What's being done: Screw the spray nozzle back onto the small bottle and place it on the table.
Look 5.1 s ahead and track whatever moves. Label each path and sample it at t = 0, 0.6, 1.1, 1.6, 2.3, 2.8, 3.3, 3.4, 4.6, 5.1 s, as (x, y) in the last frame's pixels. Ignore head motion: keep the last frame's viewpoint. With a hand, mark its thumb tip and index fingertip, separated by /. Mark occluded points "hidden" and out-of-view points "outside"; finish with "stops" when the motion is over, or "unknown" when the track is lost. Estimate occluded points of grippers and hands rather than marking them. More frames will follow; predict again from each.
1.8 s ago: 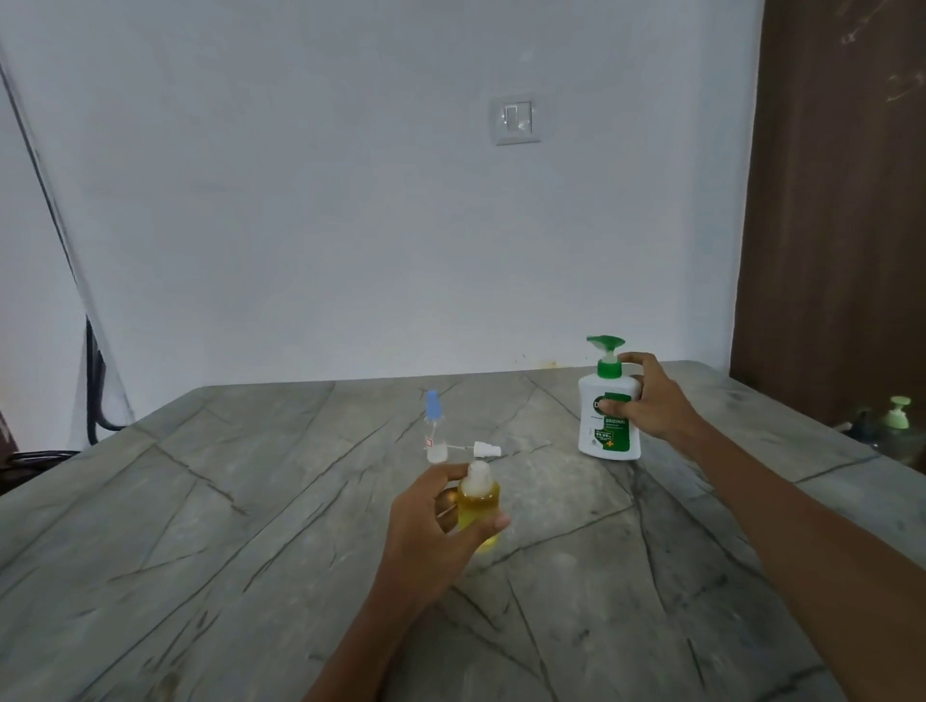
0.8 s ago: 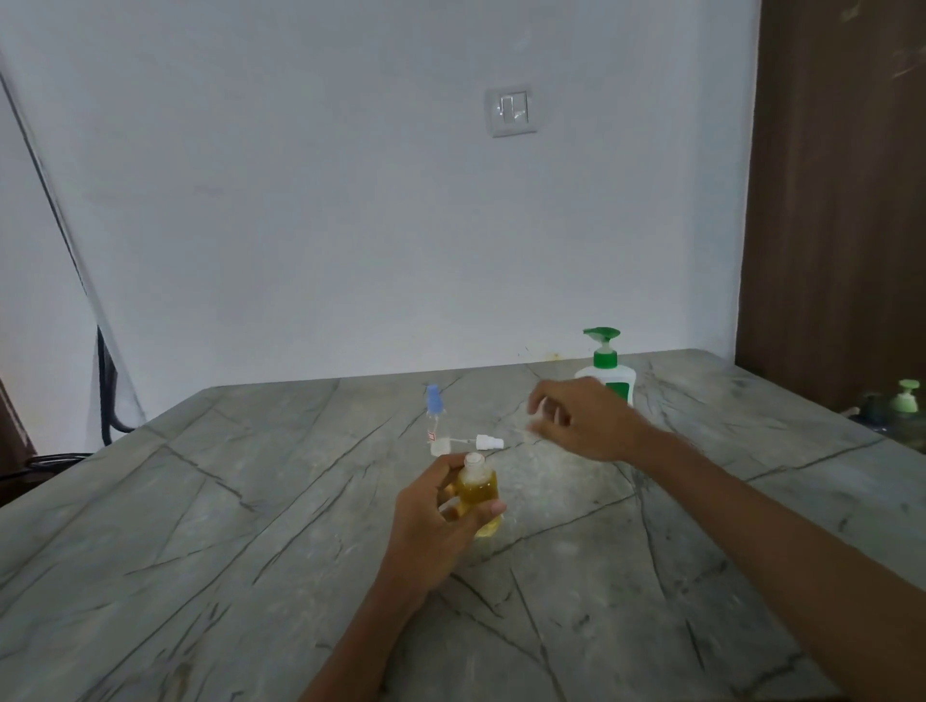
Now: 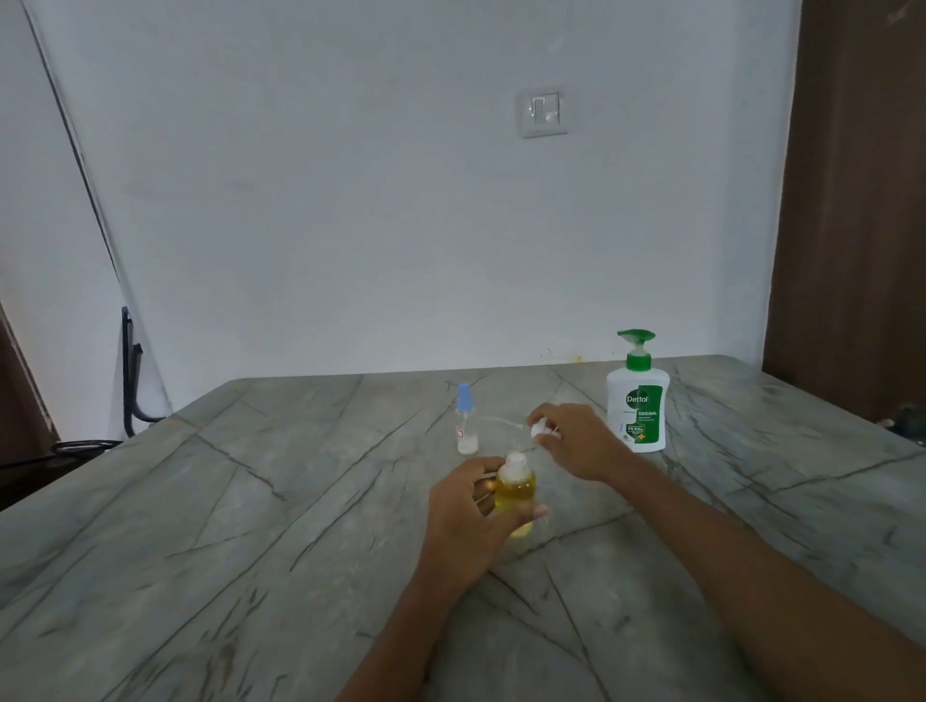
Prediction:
small bottle of yellow liquid: (515, 494) (515, 496) (518, 499) (520, 500) (521, 505) (520, 505) (520, 505) (521, 506) (527, 512) (519, 499)
white spray nozzle with tube: (541, 428) (616, 388) (586, 403) (528, 442) (532, 446) (525, 453) (522, 455) (524, 456) (530, 451) (512, 446)
right hand: (539, 435)/(532, 427) (610, 398)/(600, 385) (581, 417)/(569, 399) (529, 454)/(510, 439) (499, 462)/(560, 450) (525, 467)/(510, 452) (520, 474)/(500, 444) (519, 470)/(511, 453) (490, 477)/(512, 452) (493, 475)/(505, 449)

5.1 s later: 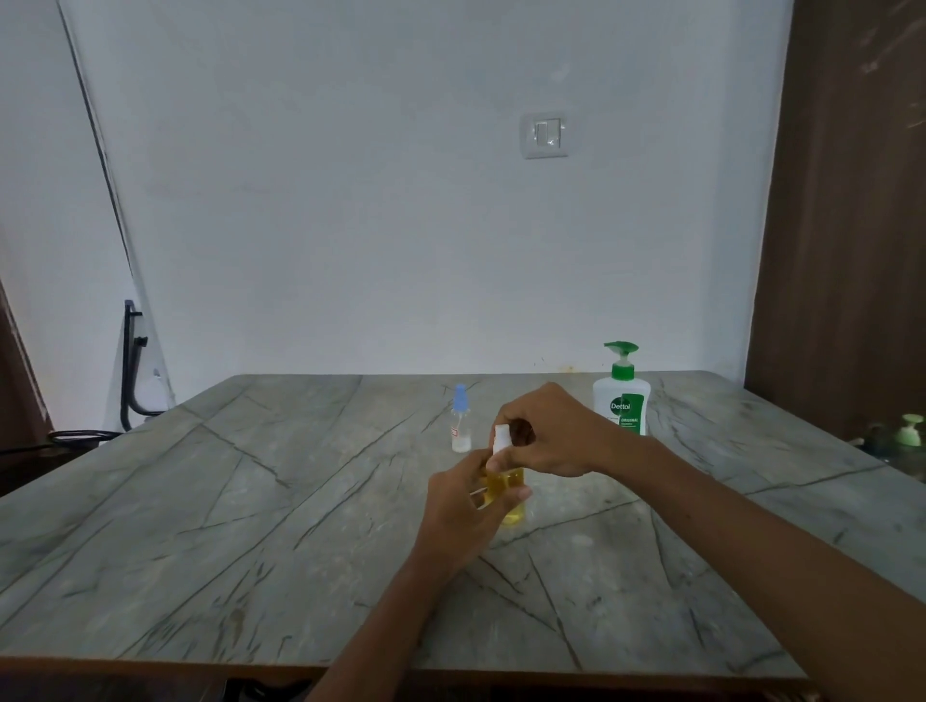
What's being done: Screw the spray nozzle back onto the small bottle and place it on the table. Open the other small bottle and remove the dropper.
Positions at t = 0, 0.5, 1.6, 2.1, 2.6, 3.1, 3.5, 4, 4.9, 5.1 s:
small bottle of yellow liquid: (506, 488) (520, 465) (530, 428) stops
white spray nozzle with tube: (502, 440) (515, 424) (528, 397) stops
small clear bottle: (460, 431) (460, 431) (460, 431) (460, 431) (462, 429) (480, 429) (535, 477) (534, 474) (527, 477) (525, 476)
blue spray nozzle with tube: (460, 398) (460, 398) (460, 398) (460, 397) (460, 396) (481, 393) (542, 440) (547, 432) stops
left hand: (525, 487)/(506, 455) (543, 462)/(522, 438) (547, 424)/(525, 410) (480, 392)/(476, 388) (475, 419)/(442, 404) (492, 423)/(478, 422) (555, 478)/(534, 462) (563, 473)/(542, 457) (559, 472)/(534, 451) (559, 470)/(534, 451)
right hand: (484, 465)/(496, 443) (584, 481)/(588, 481) (596, 516)/(601, 513) (597, 518)/(603, 515) (592, 518)/(598, 509) (596, 511)/(593, 492) (582, 436)/(585, 423) (523, 434)/(556, 432) (543, 453)/(526, 439) (526, 452)/(531, 430)

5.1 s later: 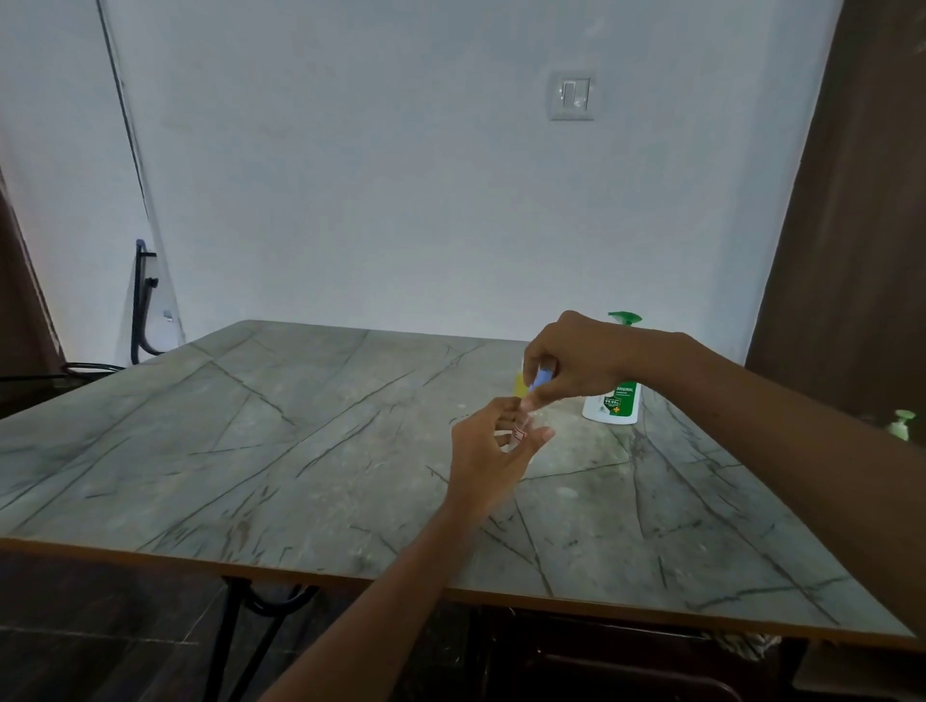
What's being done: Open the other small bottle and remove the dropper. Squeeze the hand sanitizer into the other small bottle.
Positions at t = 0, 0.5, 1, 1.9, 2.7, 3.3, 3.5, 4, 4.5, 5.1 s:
small clear bottle: (518, 428) (520, 428) (520, 425) (509, 417) (505, 409) (513, 419) (512, 418) (515, 424) (527, 419) (532, 417)
blue spray nozzle with tube: (541, 381) (541, 387) (544, 382) (605, 299) (586, 406) (566, 407) stops
left hand: (551, 424)/(528, 406) (550, 426)/(529, 407) (554, 427)/(531, 407) (536, 416)/(515, 398) (529, 408)/(508, 391) (539, 414)/(519, 398) (538, 416)/(517, 398) (541, 417)/(520, 398) (552, 420)/(533, 400) (556, 422)/(539, 402)
right hand: (521, 404)/(528, 385) (547, 403)/(528, 387) (528, 396)/(532, 384) (598, 311)/(594, 297) (592, 407)/(586, 403) (566, 404)/(569, 396) (572, 407)/(575, 393) (643, 359)/(665, 341) (604, 365)/(634, 305) (630, 311)/(625, 314)

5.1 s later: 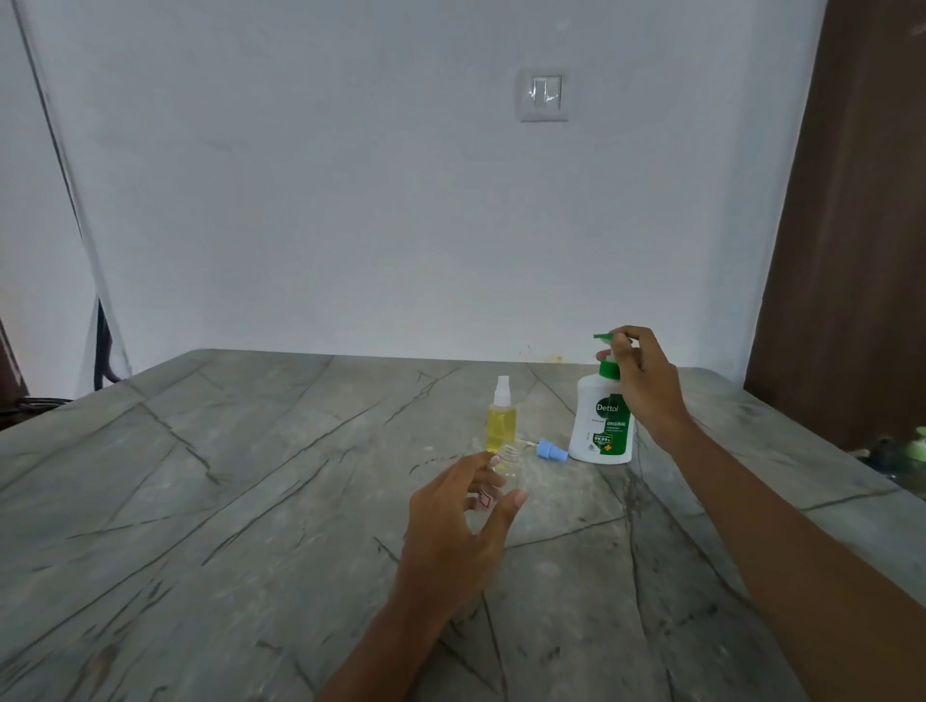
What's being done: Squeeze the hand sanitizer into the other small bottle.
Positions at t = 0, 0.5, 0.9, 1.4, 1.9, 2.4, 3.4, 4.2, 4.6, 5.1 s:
small clear bottle: (495, 482) (494, 484) (494, 486) (492, 485) (485, 482) (487, 495) (463, 477) stops
white and green Dettol pump bottle: (603, 417) (601, 417) (602, 418) (610, 416) (642, 489) (633, 534) (600, 527) (603, 532) (600, 533) (595, 537)
left hand: (526, 489)/(506, 458) (527, 490)/(506, 457) (526, 490)/(505, 461) (528, 490)/(506, 459) (512, 483)/(491, 450) (520, 491)/(502, 447) (480, 478)/(477, 438) stops
right hand: (616, 333)/(610, 336) (623, 338)/(609, 337) (624, 341)/(608, 336) (583, 399)/(615, 328) (589, 479)/(584, 361) (564, 527)/(533, 420) (503, 522)/(494, 418) (503, 529)/(494, 427) (501, 528)/(499, 434) (495, 532)/(489, 423)

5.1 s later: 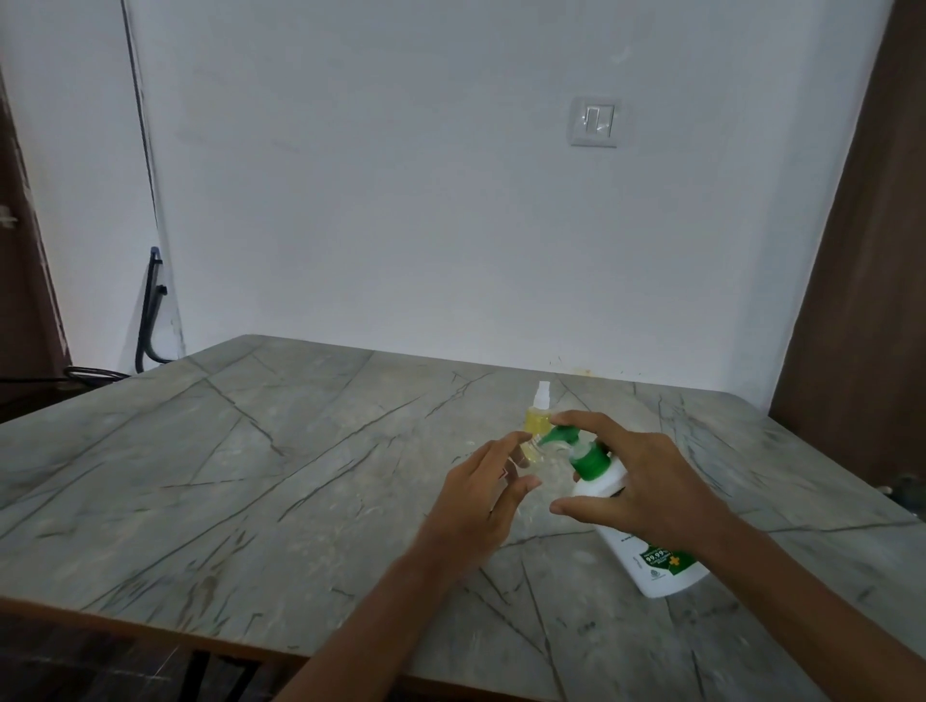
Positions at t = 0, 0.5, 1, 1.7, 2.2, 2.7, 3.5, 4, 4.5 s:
right hand: (549, 511)/(550, 417) (555, 511)/(556, 434) (551, 510)/(552, 418) (550, 507)/(552, 420) (552, 515)/(550, 431) (548, 510)/(550, 421) (549, 517)/(548, 420) (553, 522)/(554, 436) (549, 516)/(550, 418)

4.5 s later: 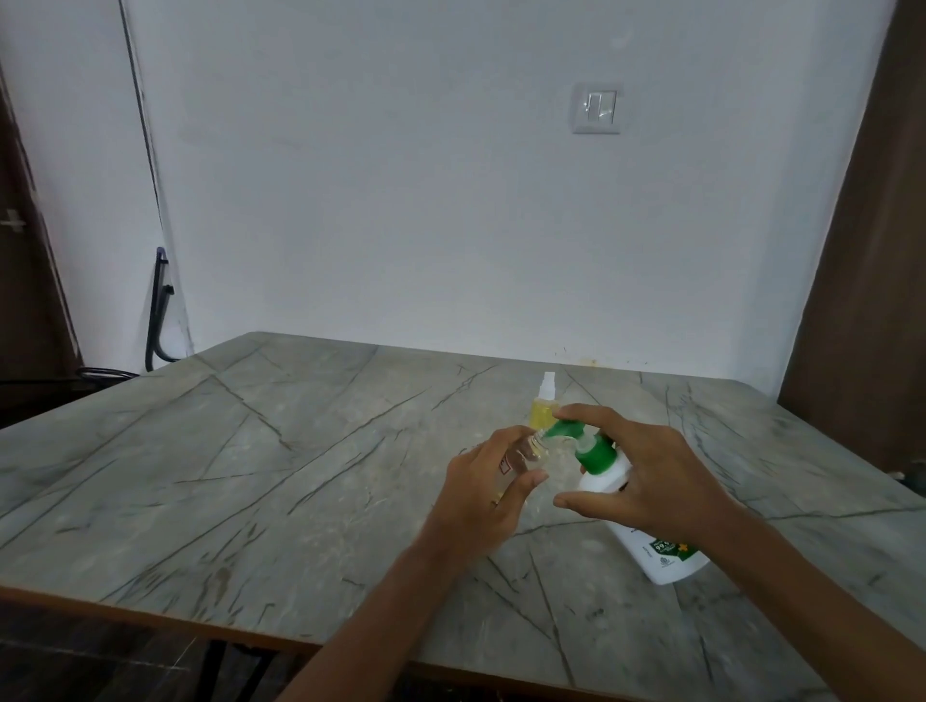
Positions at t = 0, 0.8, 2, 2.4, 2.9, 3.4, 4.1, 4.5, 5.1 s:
right hand: (556, 505)/(554, 407) (558, 509)/(556, 417) (561, 505)/(561, 421) (556, 502)/(559, 419) (558, 498)/(563, 424) (554, 495)/(556, 419) (554, 483)/(555, 416) (558, 489)/(564, 430) (551, 486)/(554, 413)

